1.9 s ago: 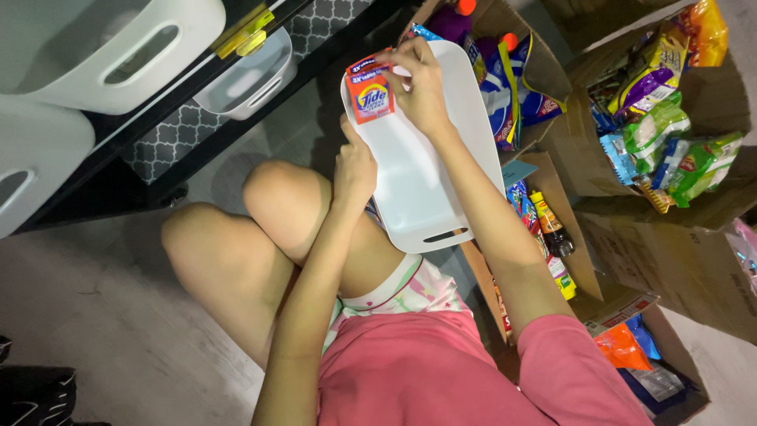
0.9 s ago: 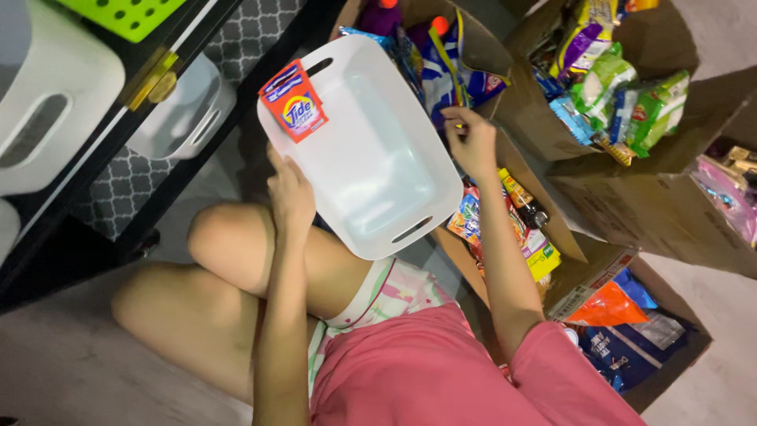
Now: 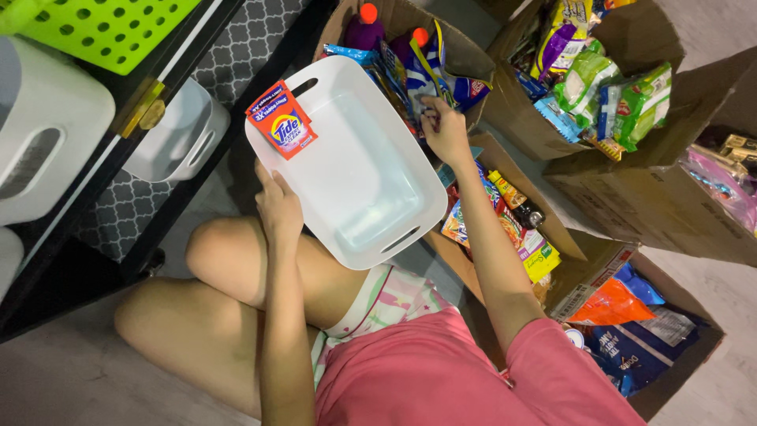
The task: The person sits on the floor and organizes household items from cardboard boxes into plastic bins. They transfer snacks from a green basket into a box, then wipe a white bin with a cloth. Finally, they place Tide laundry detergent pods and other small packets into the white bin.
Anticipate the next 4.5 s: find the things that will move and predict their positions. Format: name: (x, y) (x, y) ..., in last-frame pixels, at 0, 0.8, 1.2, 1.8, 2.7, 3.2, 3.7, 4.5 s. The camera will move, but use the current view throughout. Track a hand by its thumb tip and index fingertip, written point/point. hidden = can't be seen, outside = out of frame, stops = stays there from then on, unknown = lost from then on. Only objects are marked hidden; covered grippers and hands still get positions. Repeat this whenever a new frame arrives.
white plastic bin: (348, 162) (346, 163) (346, 164) (334, 168) (303, 180) (306, 176) (304, 177) (343, 169)
orange Tide detergent sachet: (269, 101) (266, 102) (266, 104) (251, 105) (208, 133) (216, 126) (214, 127) (256, 107)
orange Tide detergent sachet: (286, 128) (284, 129) (285, 131) (271, 132) (236, 156) (240, 152) (238, 153) (275, 138)
orange Tide detergent sachet: hidden hidden hidden hidden (399, 109) (400, 105) (402, 102) (455, 114)
left hand: (277, 173)/(258, 152) (278, 174)/(257, 154) (277, 173)/(256, 153) (262, 183)/(243, 165) (234, 204)/(213, 189) (237, 200)/(217, 184) (236, 200)/(216, 184) (269, 183)/(253, 163)
right hand: (424, 117)/(424, 100) (404, 137)/(407, 117) (398, 117)/(404, 93) (399, 110)/(409, 83) (396, 119)/(400, 93) (418, 146)/(416, 133) (415, 139)/(411, 122) (498, 123)/(527, 78)

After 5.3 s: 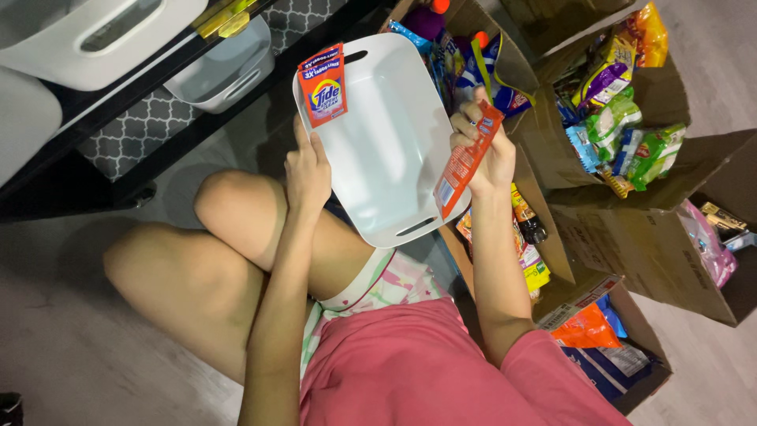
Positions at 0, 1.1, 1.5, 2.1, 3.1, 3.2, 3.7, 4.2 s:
white plastic bin: (381, 140) (381, 154) (382, 155) (376, 149) (380, 151) (380, 151) (390, 151) (365, 147)
orange Tide detergent sachet: (321, 59) (324, 61) (328, 62) (328, 63) (325, 63) (325, 62) (332, 68) (433, 16)
orange Tide detergent sachet: (325, 95) (329, 96) (332, 96) (330, 98) (320, 102) (319, 100) (328, 84) (421, 44)
orange Tide detergent sachet: (468, 160) (373, 127) (378, 121) (426, 118) (347, 100) (343, 100) (337, 126) (419, 98)
left hand: (314, 133)/(298, 109) (319, 136)/(301, 109) (320, 136)/(304, 108) (319, 138)/(302, 110) (318, 138)/(303, 109) (319, 138)/(302, 110) (323, 136)/(307, 110) (299, 144)/(280, 121)
right hand: (490, 122)/(483, 94) (383, 113)/(380, 107) (393, 99)/(391, 91) (440, 77)/(428, 65) (350, 87)/(350, 72) (345, 89)/(349, 72) (335, 121)/(347, 97) (426, 88)/(435, 59)

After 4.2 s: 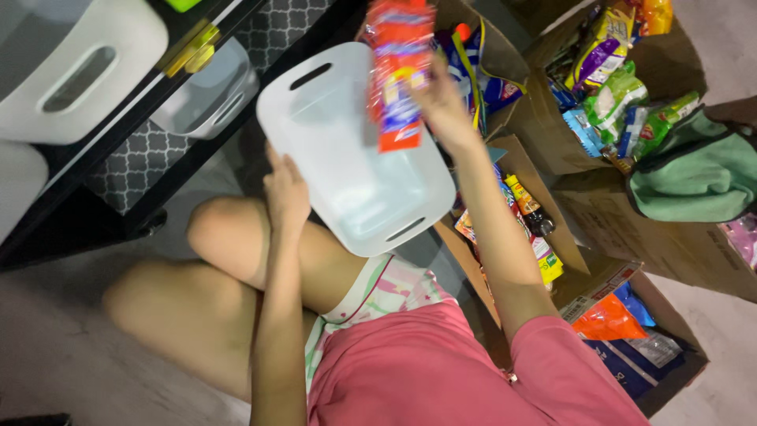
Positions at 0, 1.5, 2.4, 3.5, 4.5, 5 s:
white plastic bin: (355, 151) (340, 141) (447, 157) (467, 164) (460, 141) (309, 118)
orange Tide detergent sachet: (399, 14) (433, 58) (433, 58) (433, 58) hidden hidden
orange Tide detergent sachet: (399, 41) (402, 63) hidden hidden hidden hidden
gray cleaning cloth: hidden (560, 253) (600, 218) (444, 171) (410, 204) (384, 181)
left hand: (289, 157)/(269, 137) (267, 160)/(272, 156) (390, 140)/(385, 127) (401, 157)/(398, 143) (374, 139)/(365, 111) (221, 158)/(194, 133)
right hand: (406, 86)/(413, 56) (452, 166)/(455, 152) (616, 216)/(634, 203) (419, 180)/(401, 142) (372, 203)/(363, 185) (380, 195)/(361, 187)

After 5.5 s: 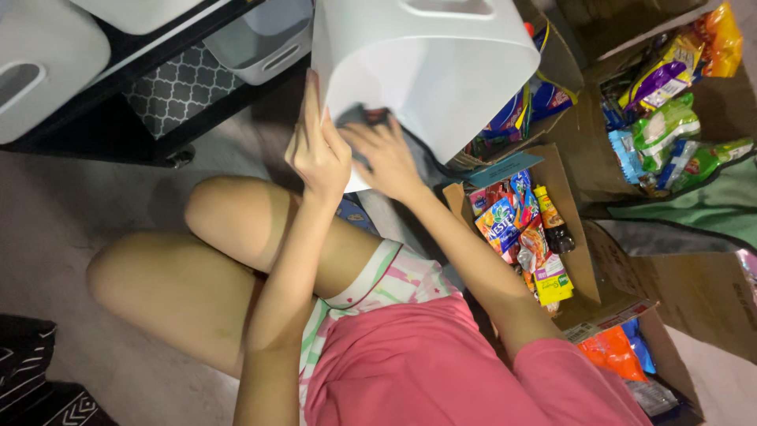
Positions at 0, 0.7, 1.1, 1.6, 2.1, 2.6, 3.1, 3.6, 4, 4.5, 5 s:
white plastic bin: (418, 77) (401, 91) (421, 90) (428, 115) (446, 128) (437, 133) (411, 106) (431, 109) (429, 112) (392, 114) (380, 128)
gray cleaning cloth: (384, 142) (424, 158) (473, 65) (367, 157) (368, 105) (431, 62) (372, 169) (420, 143) (381, 192) (573, 197) (543, 208)
left hand: (320, 104)/(308, 77) (322, 86)/(309, 60) (344, 100)/(335, 86) (349, 104)/(343, 89) (360, 130)/(361, 124) (358, 99)/(357, 89) (323, 87)/(319, 79) (345, 104)/(341, 85) (345, 107)/(336, 90) (326, 112)/(323, 109) (316, 125)/(317, 121)
right hand: (353, 169)/(346, 131) (404, 166)/(402, 144) (434, 51)/(460, 0) (366, 136)/(360, 124) (368, 119)/(348, 94) (413, 83)/(428, 37) (391, 186)/(364, 163) (421, 154)/(432, 119) (374, 209)/(375, 190) (583, 203)/(601, 177) (489, 167)/(490, 145)

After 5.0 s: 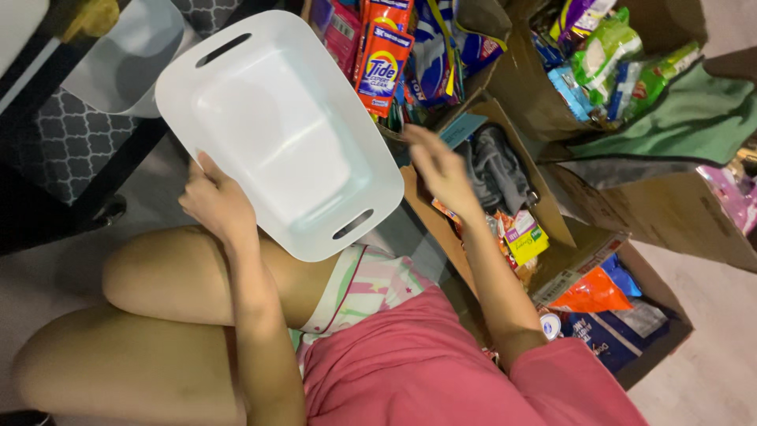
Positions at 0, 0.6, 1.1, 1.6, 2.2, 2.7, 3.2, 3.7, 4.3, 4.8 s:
white plastic bin: (282, 136) (282, 110) (289, 106) (301, 101) stops
orange Tide detergent sachet: (386, 20) (386, 20) (386, 20) (386, 20) (386, 20) (386, 20) (386, 20) (378, 31) (403, 34) (283, 57)
orange Tide detergent sachet: (381, 71) (381, 71) (381, 71) (381, 71) (411, 17) (231, 56) (190, 47) (215, 45) stops
left hand: (202, 154)/(206, 147) (240, 145)/(216, 136) (242, 145)/(228, 132) (244, 138)/(235, 127) (247, 134)/(220, 115) (262, 135)/(227, 109) (258, 135)/(224, 107) (251, 135)/(225, 117) (252, 136)/(229, 117) (253, 126)/(231, 110)
right hand: (412, 149)/(408, 124) (377, 110)/(370, 85) (372, 111)/(369, 86) (392, 71)/(412, 38) (421, 19)/outside (234, 48)/(221, 33) (209, 27)/outside (379, 54)/(402, 33) (410, 46)/(421, 34) (294, 54)/(298, 38)

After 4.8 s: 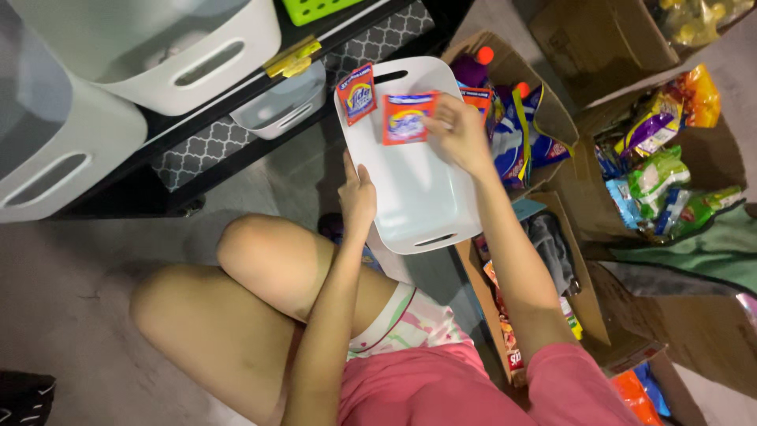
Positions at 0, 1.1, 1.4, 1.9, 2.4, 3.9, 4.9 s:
white plastic bin: (409, 157) (417, 157) (418, 156) (418, 157) (422, 154) (421, 150) (388, 169)
orange Tide detergent sachet: (475, 102) (475, 102) (475, 102) (475, 102) (502, 123) (369, 107) (351, 128)
orange Tide detergent sachet: (408, 120) (366, 110) (367, 109) (369, 108) (370, 105) (364, 81) (340, 100)
orange Tide detergent sachet: (357, 96) (361, 84) (362, 83) (363, 81) (365, 77) (362, 70) (338, 90)
left hand: (362, 166)/(346, 149) (368, 167)/(353, 151) (368, 165)/(354, 150) (367, 168)/(352, 153) (371, 165)/(355, 150) (369, 157)/(354, 142) (333, 180)/(324, 167)
right hand: (424, 121)/(431, 109) (385, 103)/(386, 93) (393, 118)/(395, 95) (500, 137)/(504, 127) (502, 136)/(512, 129) (376, 123)/(391, 85) (507, 169)/(505, 156)

